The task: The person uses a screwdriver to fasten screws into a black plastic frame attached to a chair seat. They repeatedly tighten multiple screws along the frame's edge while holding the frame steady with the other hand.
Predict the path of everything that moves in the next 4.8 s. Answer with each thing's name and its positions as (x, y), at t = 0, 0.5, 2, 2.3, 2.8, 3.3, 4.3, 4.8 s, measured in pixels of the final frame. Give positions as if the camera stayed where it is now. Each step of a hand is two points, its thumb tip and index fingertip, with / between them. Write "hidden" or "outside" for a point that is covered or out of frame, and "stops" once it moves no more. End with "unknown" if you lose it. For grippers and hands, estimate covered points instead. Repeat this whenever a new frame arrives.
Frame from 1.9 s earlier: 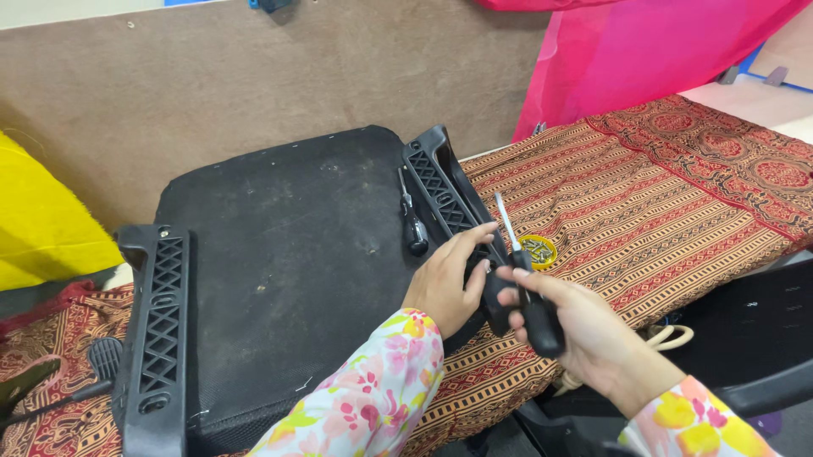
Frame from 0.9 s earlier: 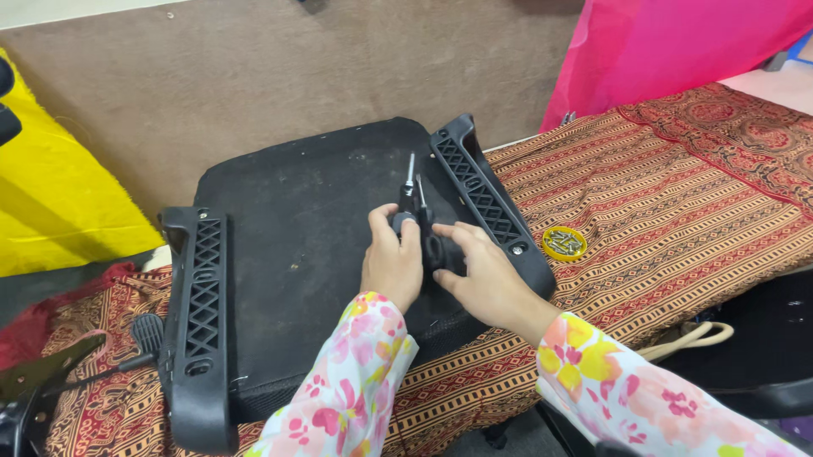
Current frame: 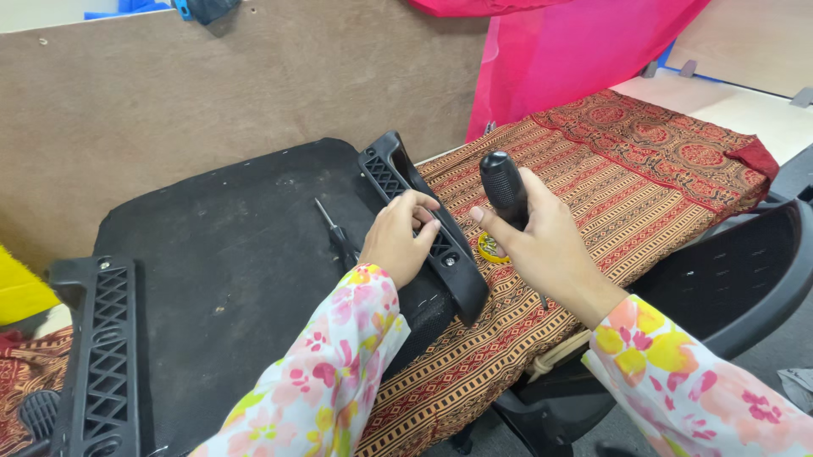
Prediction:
screwdriver with glossy black handle: (511, 207) (491, 190) (458, 143) (455, 145) (460, 145) (455, 138) (452, 141) (444, 149)
small silver screw: (450, 261) (450, 261) (450, 261) (453, 254) (452, 251) (446, 246) (446, 244) (438, 240)
left hand: (438, 222)/(433, 207) (474, 222)/(460, 228) (469, 216)/(454, 232) (468, 216)/(457, 232) (469, 215)/(456, 232) (470, 216)/(457, 232) (487, 235)/(455, 238) (488, 227)/(462, 232)
right hand: (472, 211)/(492, 198) (467, 176)/(467, 166) (448, 89)/(451, 121) (471, 74)/(449, 123) (479, 79)/(459, 109) (468, 62)/(453, 60) (450, 62)/(453, 83) (447, 41)/(441, 77)

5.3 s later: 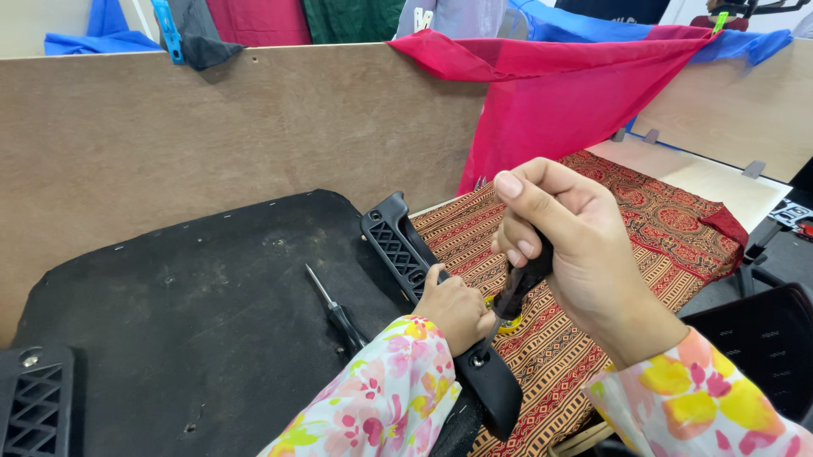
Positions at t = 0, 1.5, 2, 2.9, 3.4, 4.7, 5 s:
screwdriver with ribbed black handle: (343, 324) (343, 324) (343, 324) (291, 318) (259, 315) (564, 228) (538, 244)
screwdriver with glossy black handle: (521, 279) (523, 365) (520, 363) (519, 340) (361, 353) (368, 330) (368, 330)
black plastic lattice armrest frame: (415, 277) (440, 313) (438, 314) (416, 354) (404, 299) stops
left hand: (489, 314)/(468, 329) (430, 302)/(433, 299) (455, 312)/(427, 285) (392, 373)/(368, 319) (280, 357)/(264, 337) (492, 304)/(478, 307) (503, 310)/(481, 320)
right hand: (510, 175)/(499, 192) (484, 430)/(517, 393) (481, 424)/(516, 396) (478, 374)/(509, 360) (376, 403)/(352, 352) (564, 179)/(568, 211) (532, 191)/(537, 212)

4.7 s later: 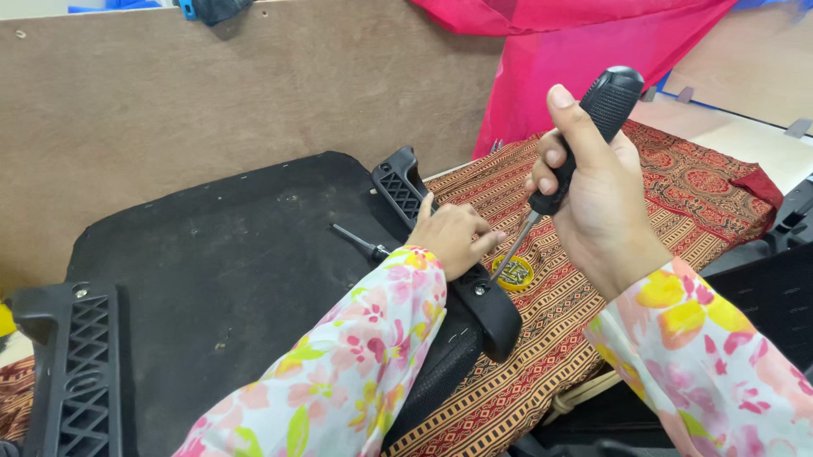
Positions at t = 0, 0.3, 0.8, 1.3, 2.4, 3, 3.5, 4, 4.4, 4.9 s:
screwdriver with ribbed black handle: (572, 159) (546, 176) (535, 176) (528, 183) (507, 192) (533, 181) (527, 188) (533, 190) (527, 196) (504, 191)
left hand: (502, 237)/(489, 243) (514, 247)/(493, 259) (510, 240)/(488, 258) (513, 239)/(487, 259) (514, 242)/(486, 258) (518, 248)/(488, 260) (525, 258)/(495, 268) (528, 264)/(498, 270) stops
right hand: (564, 96)/(569, 131) (535, 112)/(541, 136) (533, 122)/(525, 130) (515, 128)/(519, 140) (483, 103)/(497, 145) (566, 88)/(527, 104) (550, 96)/(522, 114) (555, 100)/(530, 123) (547, 109)/(523, 149) (507, 115)/(506, 162)

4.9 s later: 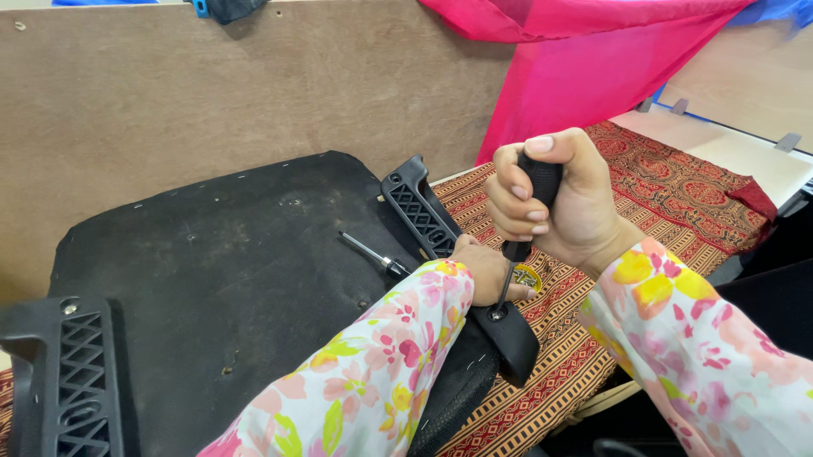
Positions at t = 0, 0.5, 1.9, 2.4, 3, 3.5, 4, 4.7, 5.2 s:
screwdriver with ribbed black handle: (526, 218) (523, 209) (524, 210) (540, 212) (555, 229) (574, 236) (571, 223) (559, 224) (554, 228)
small silver screw: (497, 314) (493, 305) (511, 308) hidden hidden hidden (570, 329) (572, 330) (567, 324)
left hand: (540, 293)/(508, 294) (542, 296)/(510, 294) (531, 270)/(509, 264) (512, 311)/(501, 304) (507, 318)/(506, 312) (511, 318)/(504, 315) (513, 307)/(505, 292) (515, 307)/(510, 302) (518, 310)/(510, 304)
right hand: (539, 143)/(534, 191) (527, 136)/(488, 118) (505, 121)/(475, 124) (521, 127)/(487, 132) (529, 190)/(513, 173) (554, 208)/(550, 181) (545, 175)/(528, 176) (523, 166)/(521, 173) (532, 154)/(530, 190)

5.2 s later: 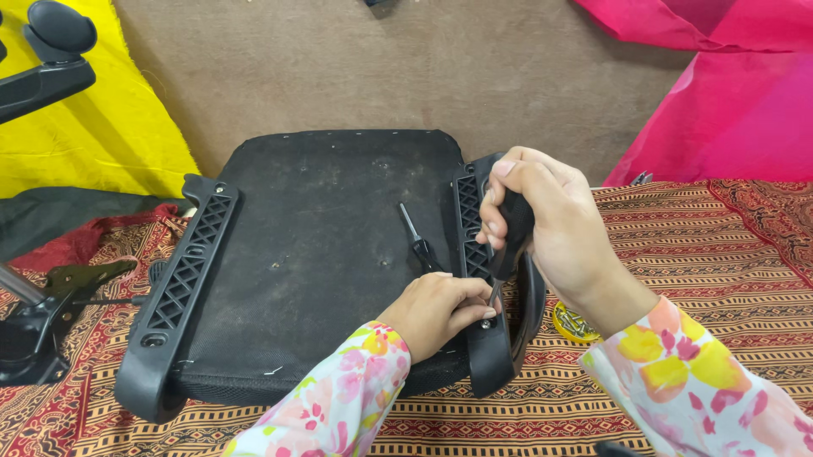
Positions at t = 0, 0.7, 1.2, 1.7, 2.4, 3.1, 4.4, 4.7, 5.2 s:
screwdriver with ribbed black handle: (511, 237) (500, 231) (509, 234) (500, 215) (500, 231) (504, 245) (522, 250) (509, 263) (500, 251)
small silver screw: (485, 324) (472, 316) (466, 311) (473, 302) (470, 309) hidden (479, 346) (479, 353) (473, 347)
left hand: (492, 314)/(491, 307) (486, 311)/(486, 309) (484, 312)/(487, 311) (486, 312)/(485, 307) (486, 312)/(491, 304) (486, 315)/(489, 311) (438, 382)/(463, 312) (437, 381)/(471, 317) (441, 374)/(470, 312)
right hand: (508, 163)/(499, 195) (500, 152)/(486, 190) (508, 147)/(502, 149) (465, 179)/(475, 167) (475, 191)/(482, 169) (456, 189)/(494, 198) (514, 238)/(514, 205) (497, 254)/(492, 223) (491, 232)/(497, 219)

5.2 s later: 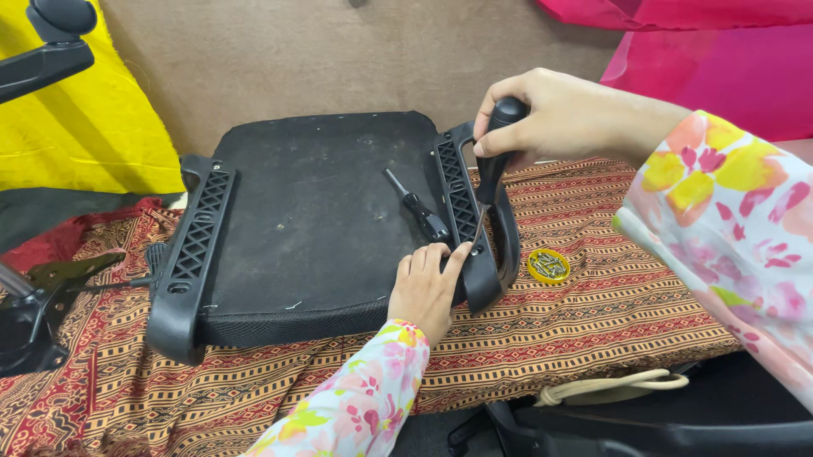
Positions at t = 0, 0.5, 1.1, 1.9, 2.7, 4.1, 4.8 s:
left hand: (442, 301)/(465, 241) (440, 302)/(463, 243) (441, 306)/(453, 238) (480, 235)/(474, 228) (478, 236)/(471, 230) stops
right hand: (485, 150)/(489, 142) (469, 164)/(509, 170) (472, 176)/(490, 168) (469, 158)/(514, 158) (465, 156)/(477, 152) (477, 178)/(483, 168) (504, 170)/(490, 144)

